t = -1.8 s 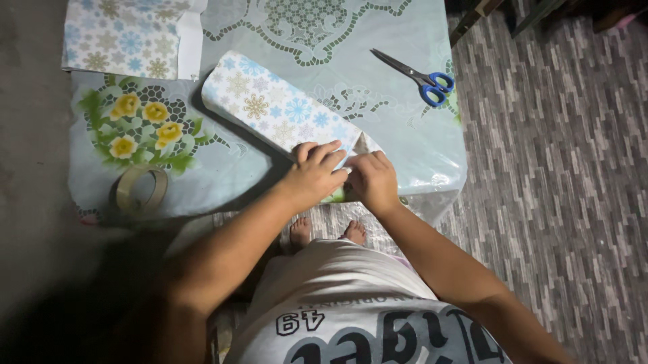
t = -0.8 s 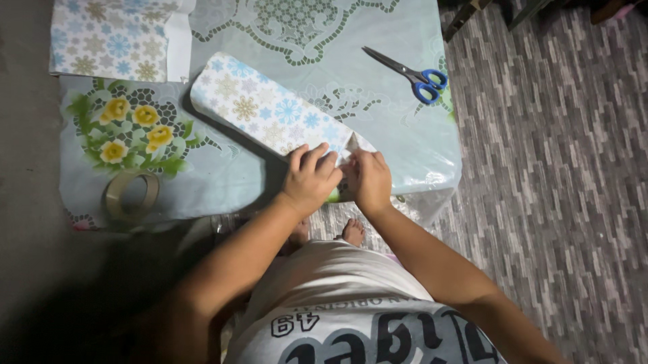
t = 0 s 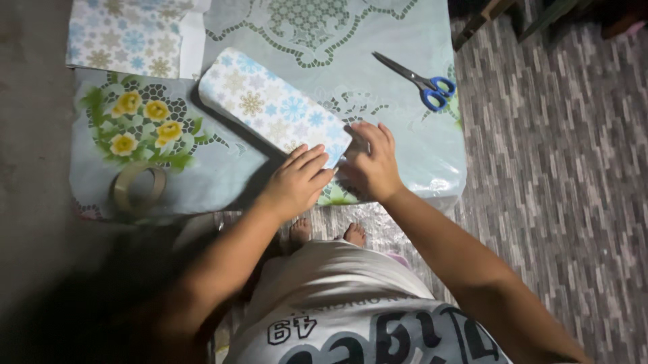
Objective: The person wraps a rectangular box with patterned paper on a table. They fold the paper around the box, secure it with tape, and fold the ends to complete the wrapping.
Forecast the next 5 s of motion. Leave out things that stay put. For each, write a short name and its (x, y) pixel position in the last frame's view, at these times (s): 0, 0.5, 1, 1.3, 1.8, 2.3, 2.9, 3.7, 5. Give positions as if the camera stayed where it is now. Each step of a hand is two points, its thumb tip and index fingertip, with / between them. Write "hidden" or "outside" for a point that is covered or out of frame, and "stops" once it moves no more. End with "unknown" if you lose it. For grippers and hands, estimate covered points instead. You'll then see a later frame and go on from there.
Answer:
left hand: (320, 182)/(328, 172) (323, 180)/(329, 172) (332, 166)/(336, 153) (340, 154)/(342, 116) (329, 149)/(344, 129) (344, 148)/(344, 131) (335, 154)/(344, 131) (348, 156)/(350, 139) (336, 159)/(347, 151)
right hand: (341, 169)/(345, 155) (337, 174)/(338, 165) (338, 158)/(349, 147) (346, 159)/(361, 134) (353, 178)/(362, 176) (342, 147)/(352, 142) (353, 158)/(363, 149) (352, 168)/(346, 161) (347, 169)/(342, 157)

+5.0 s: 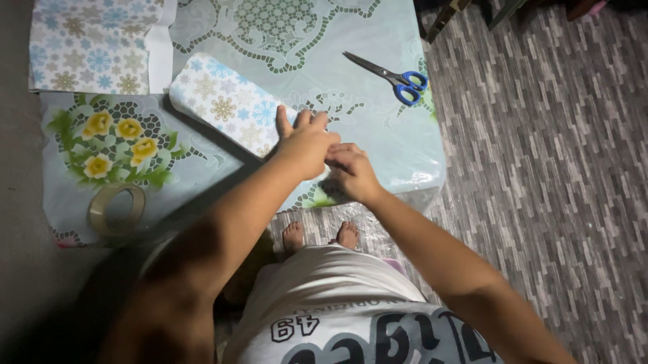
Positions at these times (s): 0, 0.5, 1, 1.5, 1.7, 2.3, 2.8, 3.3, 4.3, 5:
box wrapped in snowflake paper: (247, 113) (253, 100) (255, 88) (253, 88) (249, 87) (251, 84) (248, 84) (249, 85) (252, 89) (256, 90)
left hand: (320, 161)/(331, 152) (314, 164)/(317, 160) (317, 149)/(314, 138) (302, 158)/(303, 150) (303, 155)/(304, 151) (302, 176)/(307, 154) (314, 170)/(308, 151) (309, 161)/(308, 152) (293, 150)/(285, 135) (296, 149)/(289, 135)
right hand: (333, 169)/(327, 158) (331, 196)/(325, 174) (323, 157)/(294, 122) (321, 139)/(293, 117) (316, 137)/(294, 121) (312, 140)/(299, 125) (309, 141)/(296, 124) (308, 142)/(294, 123) (309, 146)/(303, 128) (307, 148)/(295, 121)

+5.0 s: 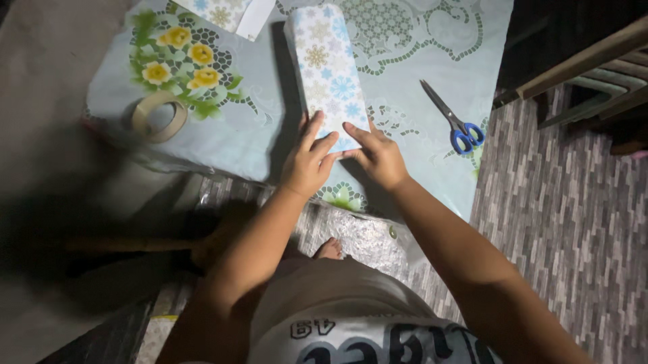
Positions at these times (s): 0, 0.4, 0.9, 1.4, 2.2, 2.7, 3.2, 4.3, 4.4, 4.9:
box wrapped in snowflake paper: (328, 81) (349, 96) (355, 96) (353, 94) (352, 80) (355, 78) stops
left hand: (335, 151)/(337, 135) (331, 164)/(336, 148) (330, 170)/(338, 150) (347, 168)/(340, 152) (351, 154)/(347, 138) (354, 150)/(350, 134) stops
right hand: (345, 154)/(347, 126) (349, 170)/(349, 144) (348, 169)/(353, 141) (353, 169)/(356, 138) (409, 241)/(394, 236) (414, 231)/(403, 225) (413, 237)/(409, 236) (414, 229)/(409, 224) stops

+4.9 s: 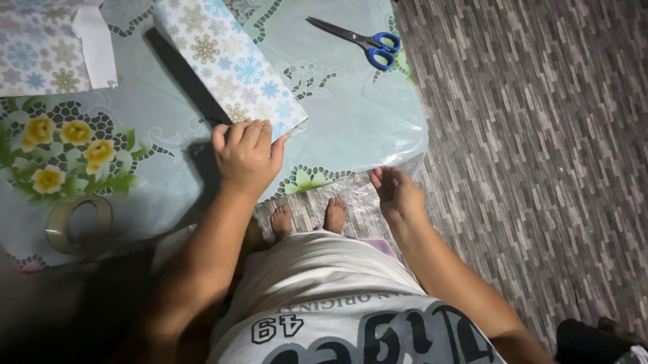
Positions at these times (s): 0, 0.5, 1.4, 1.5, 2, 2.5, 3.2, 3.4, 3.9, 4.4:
small piece of clear tape: hidden hidden (352, 152) (327, 152) (302, 144) hidden hidden hidden hidden hidden
left hand: (283, 136)/(268, 123) (283, 136)/(267, 123) (282, 140)/(269, 125) (282, 139)/(272, 124) (287, 139)/(274, 122) (286, 142)/(275, 126) (284, 145)/(277, 130) (283, 146)/(277, 133) (285, 152)/(279, 136) (287, 147)/(279, 138)
right hand: (395, 168)/(388, 166) (399, 159)/(389, 156) (359, 156)/(360, 151) (334, 156)/(336, 150) (307, 147)/(319, 143) (307, 156)/(308, 145) (298, 139)/(302, 135) (299, 144)/(302, 136) (293, 144)/(291, 131) (287, 137)/(274, 127)

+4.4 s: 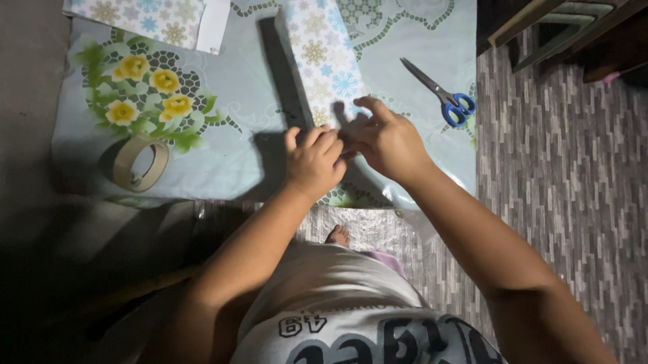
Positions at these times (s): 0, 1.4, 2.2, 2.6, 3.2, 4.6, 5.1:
box wrapped in snowflake paper: (324, 73) (326, 78) (361, 122) (385, 120) (384, 120) (378, 135) (383, 126)
left hand: (343, 156)/(340, 145) (325, 129)/(313, 117) (350, 172)/(320, 98) (372, 162)/(334, 94) (376, 148)/(360, 104) (379, 167)/(331, 77) (377, 164)/(335, 77)
right hand: (353, 147)/(347, 134) (352, 138)/(351, 119) (358, 184)/(387, 147) (390, 166)/(428, 123) (392, 159)/(397, 120) (369, 98)/(333, 77) (382, 84)/(364, 56)

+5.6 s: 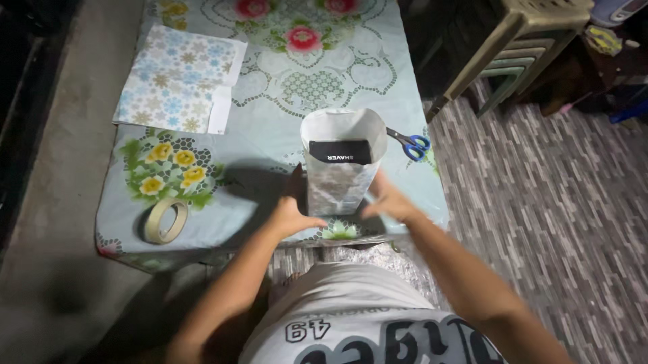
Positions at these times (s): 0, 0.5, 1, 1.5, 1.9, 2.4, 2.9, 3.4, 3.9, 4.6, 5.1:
left hand: (323, 226)/(298, 168) (336, 198)/(320, 142) (334, 197)/(292, 149) (333, 175)/(300, 142) (327, 166)/(298, 144) (328, 164)/(301, 147) (324, 163)/(301, 146) (328, 212)/(335, 185) (343, 215)/(354, 184) (337, 215)/(339, 195) (320, 208)/(312, 183)
right hand: (361, 217)/(361, 155) (356, 197)/(367, 142) (363, 197)/(390, 151) (353, 180)/(385, 143) (352, 169)/(387, 146) (346, 217)/(343, 182) (339, 203)/(342, 168) (344, 206)/(336, 176) (367, 175)/(376, 179) (347, 209)/(345, 175) (343, 203)/(328, 170)

